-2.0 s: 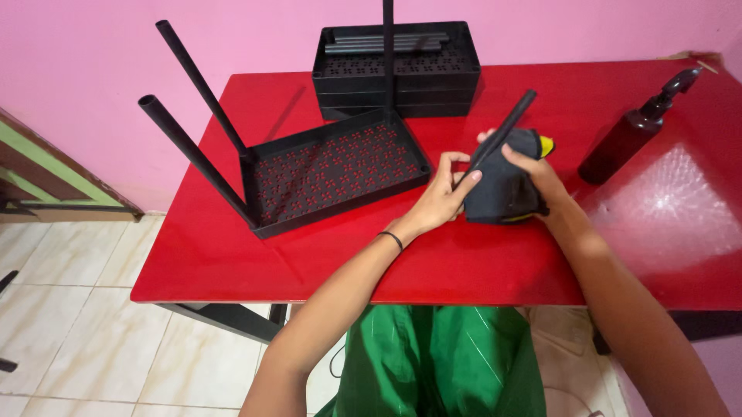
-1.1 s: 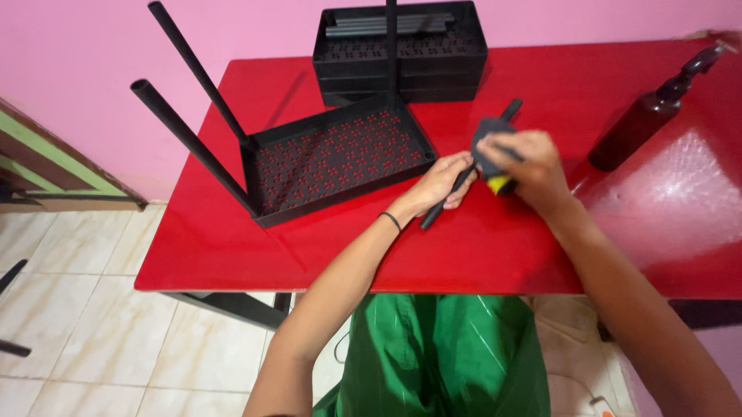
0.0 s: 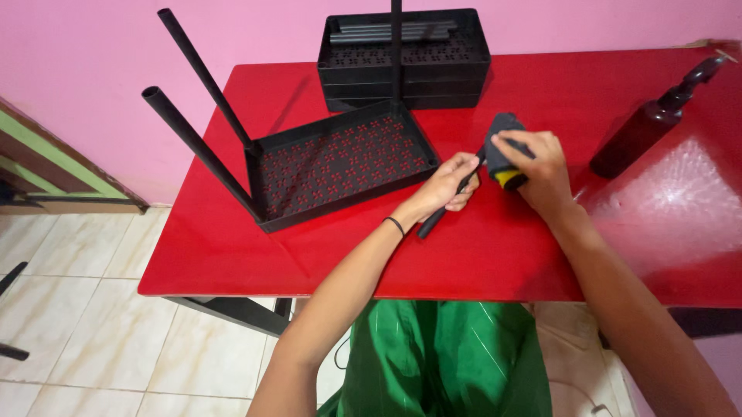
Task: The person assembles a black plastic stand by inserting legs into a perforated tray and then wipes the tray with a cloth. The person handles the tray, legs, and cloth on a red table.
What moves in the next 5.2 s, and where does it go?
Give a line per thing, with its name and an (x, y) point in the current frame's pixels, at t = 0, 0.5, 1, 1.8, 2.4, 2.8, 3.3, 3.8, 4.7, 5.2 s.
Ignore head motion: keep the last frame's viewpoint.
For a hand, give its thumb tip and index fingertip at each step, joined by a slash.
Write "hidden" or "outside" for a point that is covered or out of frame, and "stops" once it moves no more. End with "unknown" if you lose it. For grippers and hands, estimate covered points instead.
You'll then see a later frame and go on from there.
right hand: (506, 169)/(493, 139) (509, 162)/(496, 135) (499, 177)/(490, 149) (512, 171)/(499, 141) (508, 170)/(499, 139) (513, 160)/(510, 129) (512, 160)/(505, 130) (513, 161)/(504, 136) (511, 164)/(501, 135) (512, 170)/(498, 140)

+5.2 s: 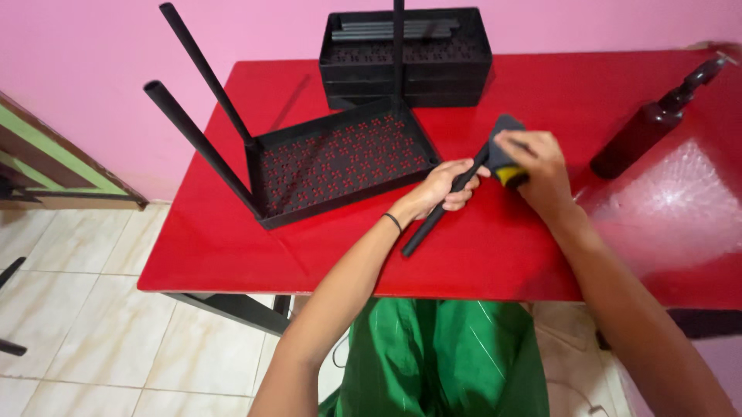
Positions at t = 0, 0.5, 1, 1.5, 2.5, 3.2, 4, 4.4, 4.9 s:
black plastic tube leg: (457, 188) (456, 187) (452, 192) (449, 197) (456, 182) (450, 168) (465, 149) (489, 124) (528, 105)
grey and yellow cloth: (506, 151) (510, 147) (500, 160) (531, 153) (529, 154) (531, 162) stops
left hand: (469, 161)/(484, 175) (471, 159)/(481, 174) (477, 164)/(487, 177) (468, 156)/(487, 179) (470, 148)/(479, 149) (448, 133)/(446, 142) (468, 145)/(471, 154) (460, 157)/(454, 149) (419, 179)/(412, 172)
right hand: (512, 172)/(499, 142) (513, 158)/(510, 129) (510, 179)/(492, 151) (547, 140)/(545, 120) (512, 148)/(529, 127) (466, 192)/(468, 196) (470, 183)/(476, 184) (478, 165)/(481, 170) (509, 148)/(500, 134)

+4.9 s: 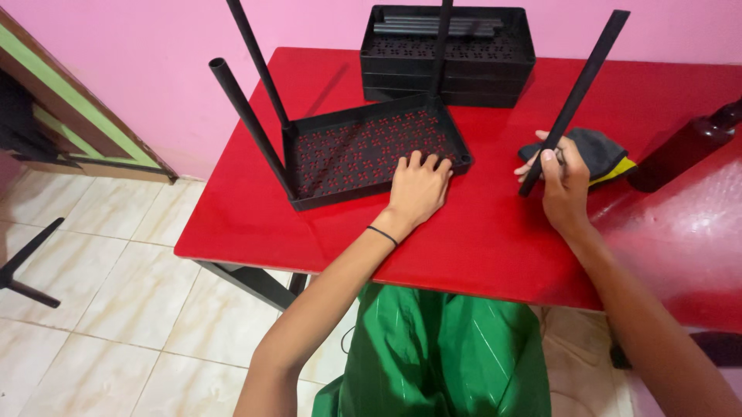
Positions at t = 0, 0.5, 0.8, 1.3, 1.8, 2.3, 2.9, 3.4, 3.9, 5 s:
black plastic tube leg: (572, 107) (562, 99) (563, 101) (597, 114) (587, 98) (567, 109) (540, 114) (533, 114) stops
black perforated tray with legs: (372, 152) (383, 151) (387, 153) (398, 161) (398, 159) (393, 158) (391, 158) (393, 160) stops
left hand: (449, 175)/(443, 167) (455, 185)/(450, 178) (462, 195)/(455, 185) (486, 217)/(464, 203) (496, 201)/(477, 188) (495, 193)/(486, 187) (489, 198)/(479, 188) (487, 200)/(481, 188) (488, 200)/(481, 188) (494, 197)/(483, 189)
right hand: (547, 149)/(538, 136) (545, 148)/(539, 134) (539, 152)/(535, 135) (552, 158)/(544, 145) (529, 137)/(524, 148) (526, 142)/(516, 156) (507, 147)/(500, 160) (504, 147)/(497, 160) (501, 151)/(495, 164) (498, 142)/(503, 161)

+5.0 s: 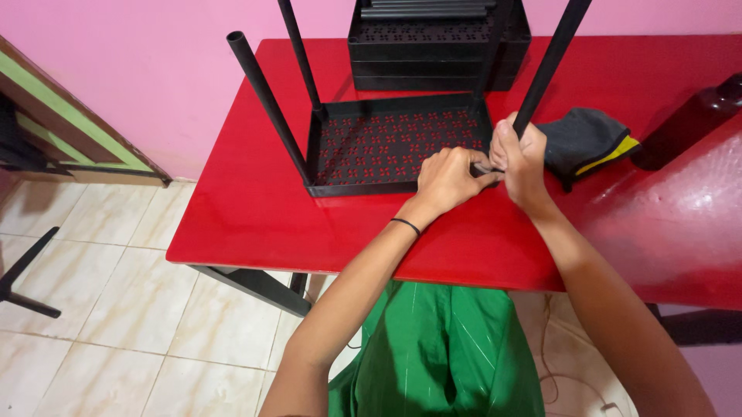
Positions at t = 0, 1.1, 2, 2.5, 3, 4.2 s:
right hand: (502, 121)/(507, 140) (507, 121)/(508, 139) (491, 132)/(504, 138) (497, 123)/(504, 145) (491, 127)/(502, 145) (503, 123)/(500, 135)

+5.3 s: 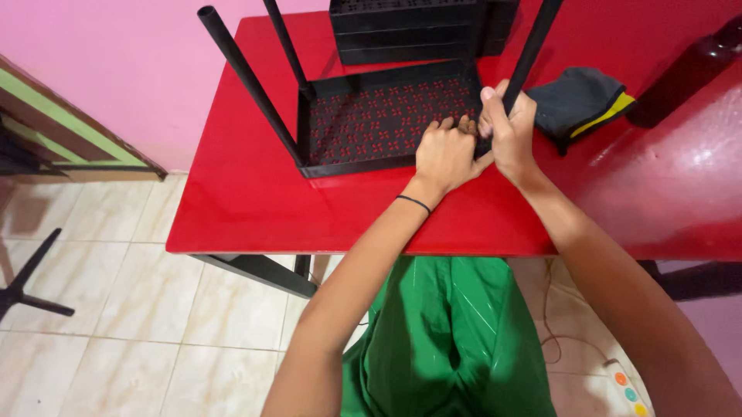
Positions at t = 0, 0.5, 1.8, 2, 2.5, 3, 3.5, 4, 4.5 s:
right hand: (487, 89)/(497, 112) (494, 76)/(498, 113) (485, 91)/(496, 120) (484, 94)/(500, 120) (483, 97)/(503, 120) (494, 86)/(492, 111) (492, 81)/(491, 118) (494, 85)/(497, 118) (495, 89)/(495, 121)

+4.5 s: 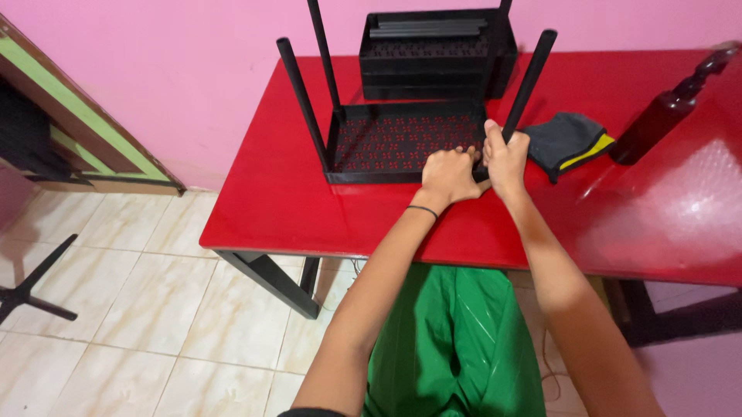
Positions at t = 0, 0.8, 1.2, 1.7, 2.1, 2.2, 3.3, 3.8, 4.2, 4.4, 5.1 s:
black plastic tube leg: (518, 104) (523, 114) (524, 117) (552, 128) (554, 134) (557, 138) (568, 154) (530, 193) (526, 194) (528, 192) (567, 186)
black perforated tray with legs: (406, 142) (412, 147) (412, 149) (425, 155) (426, 156) (429, 158) (426, 161) (402, 123) (409, 151) (412, 167) (427, 187)
left hand: (488, 180)/(472, 159) (491, 186)/(479, 164) (493, 191)/(481, 161) (480, 186)/(451, 155) (463, 156)/(442, 145) (454, 139)/(437, 133) (430, 152)/(416, 107) (269, 46)/(306, 51) (149, 100)/(181, 68) (260, 112)/(303, 97) (325, 72)/(343, 74)
right hand: (491, 120)/(491, 147) (498, 129)/(494, 155) (498, 135)/(494, 162) (516, 144)/(513, 175) (559, 153)/(526, 153) (582, 151)/(546, 145) (522, 188)/(535, 181) (616, 81)/(617, 77) (512, 119)/(520, 104) (509, 118)/(512, 105) (516, 78)/(519, 74)

